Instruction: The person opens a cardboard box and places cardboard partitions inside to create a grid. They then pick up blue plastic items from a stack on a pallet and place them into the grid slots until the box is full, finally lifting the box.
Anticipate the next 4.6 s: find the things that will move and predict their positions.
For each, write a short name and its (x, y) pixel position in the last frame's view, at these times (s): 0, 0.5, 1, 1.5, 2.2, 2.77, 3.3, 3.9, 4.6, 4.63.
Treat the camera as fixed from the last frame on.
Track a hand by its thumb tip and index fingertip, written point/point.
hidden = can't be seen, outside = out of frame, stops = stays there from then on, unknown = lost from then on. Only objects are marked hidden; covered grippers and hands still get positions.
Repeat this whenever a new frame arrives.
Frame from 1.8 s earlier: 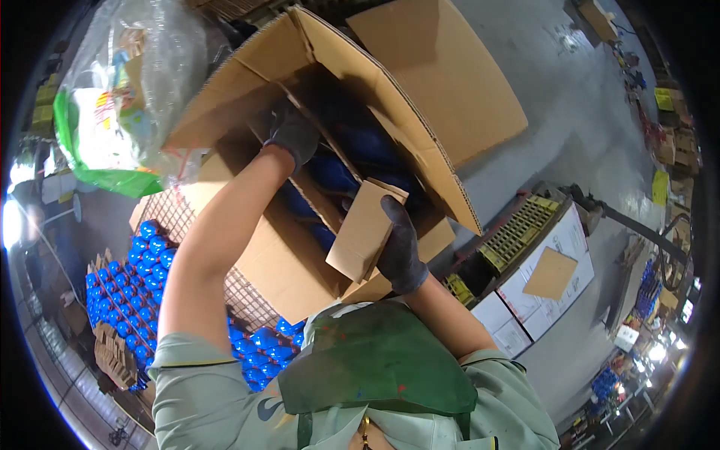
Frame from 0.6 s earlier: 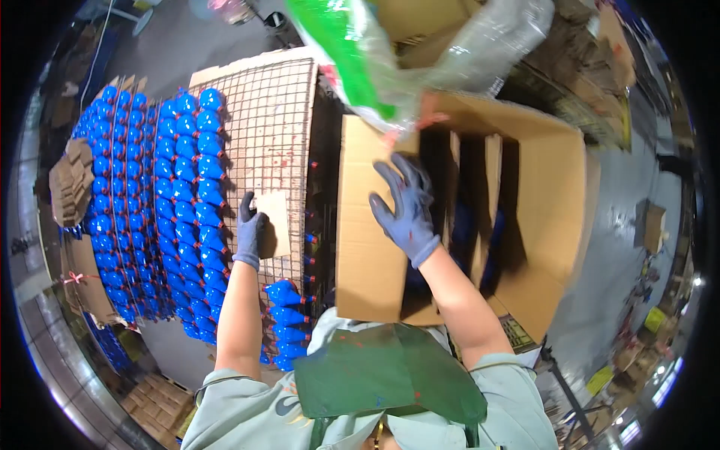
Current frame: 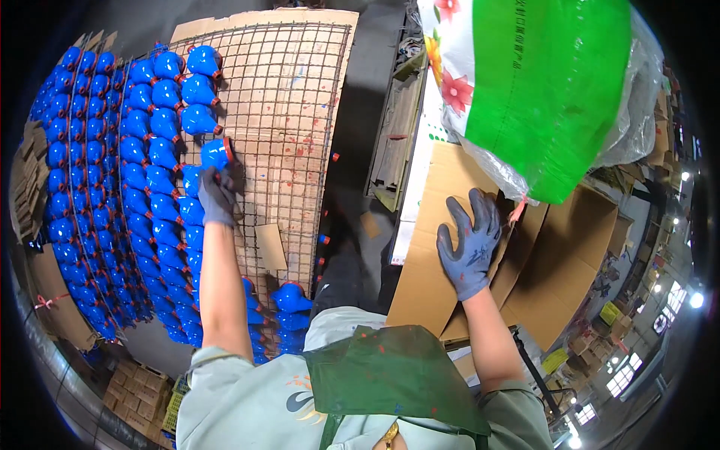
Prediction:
blue fitting with red rims: (217, 154) (535, 290) (544, 222) hidden hidden hidden hidden hidden hidden hidden
blue fitting with red rims: (195, 180) (195, 180) (195, 180) (195, 180) (199, 181) (434, 249) (525, 192) (533, 201) (545, 214) (545, 214)
blue fitting with red rims: (192, 209) (192, 209) (192, 209) (192, 209) (192, 209) (192, 209) (192, 209) (195, 208) (511, 282) (534, 287)
left hand: (213, 164)/(212, 165) (450, 304)/(457, 301) (451, 222)/(455, 210) (472, 263)/(480, 252) (211, 176)/(181, 168) (417, 228)/(448, 215) (490, 221)/(493, 208) (213, 203)/(184, 200) (478, 273)/(479, 254) (492, 271)/(494, 253)
right hand: (446, 229)/(452, 203) (539, 254)/(519, 219) (501, 182)/(515, 164) (491, 164)/(485, 148) (504, 168)/(509, 158) (506, 231)/(497, 202) (532, 187)/(543, 177) (460, 234)/(469, 208) (516, 282)/(525, 240) (528, 290)/(546, 250)

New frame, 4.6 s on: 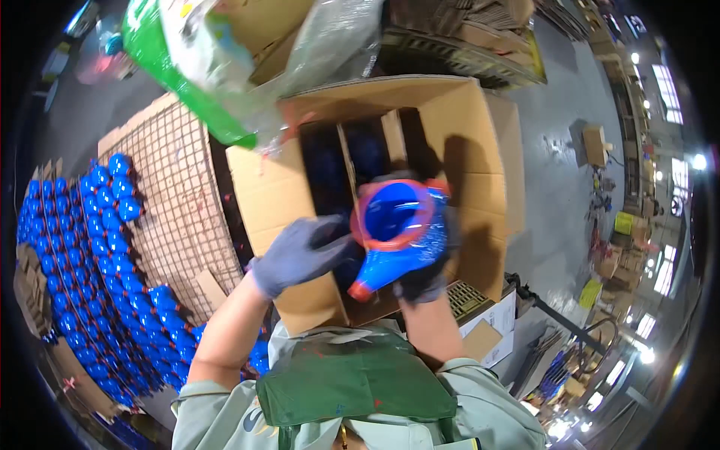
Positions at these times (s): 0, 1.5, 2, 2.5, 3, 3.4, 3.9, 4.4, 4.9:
long cardboard strips: hidden hidden (445, 137) (384, 211) (380, 187) stops
blue fitting with red rims: (197, 316) (197, 316) (197, 316) (197, 316) (197, 316) (197, 316) (239, 332) (194, 353) (330, 290)
blue fitting with red rims: hidden hidden hidden hidden hidden (203, 338) (203, 338) (207, 330) (213, 318)
left hand: (339, 236)/(344, 218) outside (407, 319)/(426, 297) (354, 256)/(353, 225) (357, 289)/(352, 270) (354, 295)/(357, 273) (247, 313)/(228, 329) (215, 328)/(194, 335) (229, 340)/(195, 309)
right hand: (364, 240)/(381, 186) (403, 267)/(412, 249) (423, 235)/(381, 210) (389, 251)/(389, 238) (421, 252)/(442, 224) (389, 252)/(401, 223) (278, 335)/(259, 325) (220, 320)/(221, 318) (355, 292)/(349, 253)

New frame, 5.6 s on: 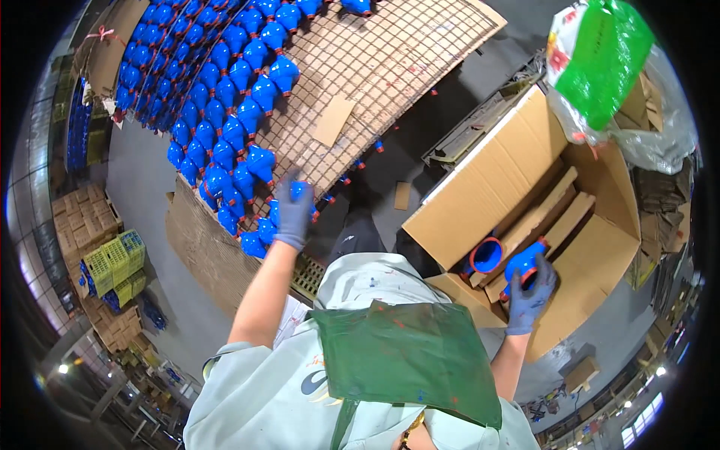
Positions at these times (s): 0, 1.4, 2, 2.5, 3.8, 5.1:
blue fitting with red rims: (524, 265) (510, 274) stops
blue fitting with red rims: (295, 193) (510, 316) (502, 311) (496, 350) (594, 195) hidden
blue fitting with red rims: (278, 214) (278, 214) hidden hidden hidden (302, 194)
left hand: (304, 186)/(297, 172) (465, 302)/(478, 299) (473, 315)/(494, 289) (496, 342)/(509, 289) (476, 211)/(502, 193) (313, 195)/(292, 178)
right hand: (518, 273)/(540, 255) (530, 319)/(530, 288) (510, 296)/(510, 270) (524, 337)/(519, 311) (587, 188)/(583, 181) (446, 237)/(447, 216)

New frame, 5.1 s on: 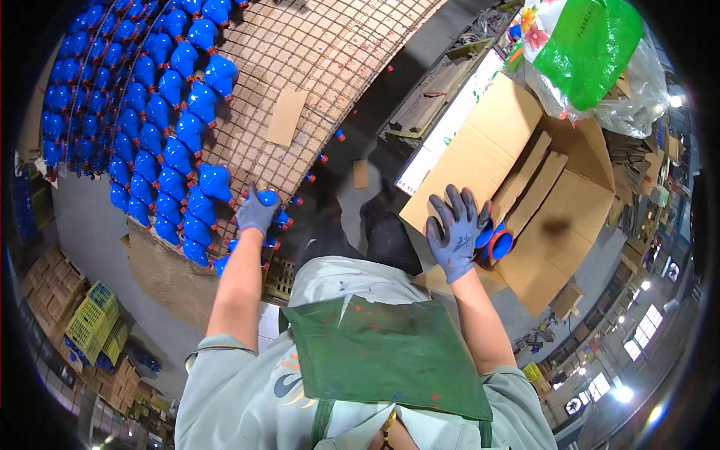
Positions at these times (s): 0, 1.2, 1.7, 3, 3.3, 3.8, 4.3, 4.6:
blue fitting with red rims: (267, 204) (514, 247) stops
bunch of small cardboard dividers: hidden hidden hidden hidden (651, 164) (515, 249) (514, 278) (507, 283)
small cardboard divider: hidden hidden hidden hidden hidden hidden (500, 217) (475, 194)
left hand: (277, 200)/(249, 187) (479, 212)/(463, 195) (623, 123)/(619, 114) unknown
right hand: (436, 221)/(435, 200) (498, 253)/(517, 228) (481, 207)/(491, 199) (615, 394)/(610, 386) (594, 428)/(598, 418) (527, 236)/(520, 215) (522, 281)/(520, 253) (521, 285)/(516, 256)

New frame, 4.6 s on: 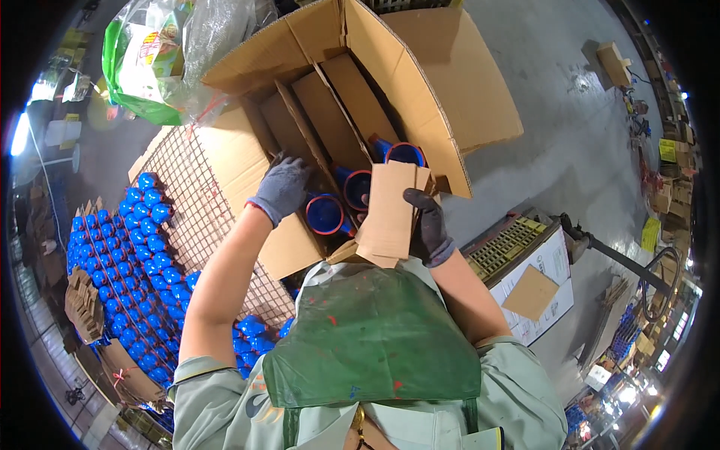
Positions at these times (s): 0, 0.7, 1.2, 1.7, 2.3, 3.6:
bunch of small cardboard dividers: (390, 211) (391, 212) (388, 212) (401, 225) (252, 277) (234, 281)
small cardboard divider: hidden hidden (399, 127) (397, 139) (375, 140) (375, 140)
left hand: (303, 185)/(310, 174) (329, 150)/(335, 139) (378, 131)/(380, 115) (380, 147)/(398, 127) (247, 282)/(243, 276) (285, 270)/(286, 258)
right hand: (409, 192)/(383, 174) (405, 198)/(392, 185) (406, 194)/(389, 179) (422, 219)/(407, 211) (271, 221)/(253, 201) (286, 157)/(267, 125)

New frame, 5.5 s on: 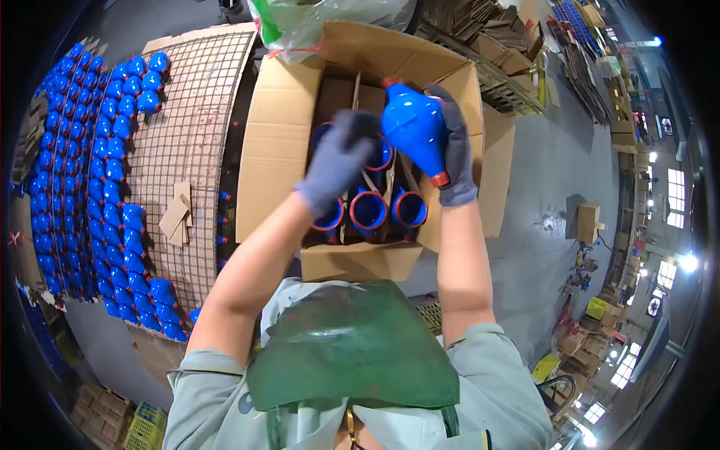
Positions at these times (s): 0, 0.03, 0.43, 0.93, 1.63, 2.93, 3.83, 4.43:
bunch of small cardboard dividers: (174, 219) (174, 219) (174, 219) (185, 214) (193, 141) (381, 187) (216, 179) (180, 244)
blue fitting with red rims: (414, 129) (430, 125) (417, 168) (421, 163) stops
blue fitting with red rims: (133, 216) (133, 216) (133, 216) (133, 216) (133, 216) (133, 216) (133, 216) (135, 201)
left hand: (362, 154)/(364, 133) (389, 165)/(393, 145) (336, 196)/(341, 177) (199, 224)/(174, 206) (207, 159)/(196, 133) (383, 139)/(392, 132) (207, 178)/(206, 158) (145, 209)/(142, 214)
right hand: (420, 118)/(414, 97) (438, 112)/(433, 94) (407, 157)/(414, 145) (428, 147)/(437, 129) (236, 163)/(264, 107) (403, 196)/(397, 182) (301, 142)/(306, 116) (303, 157)/(295, 133)

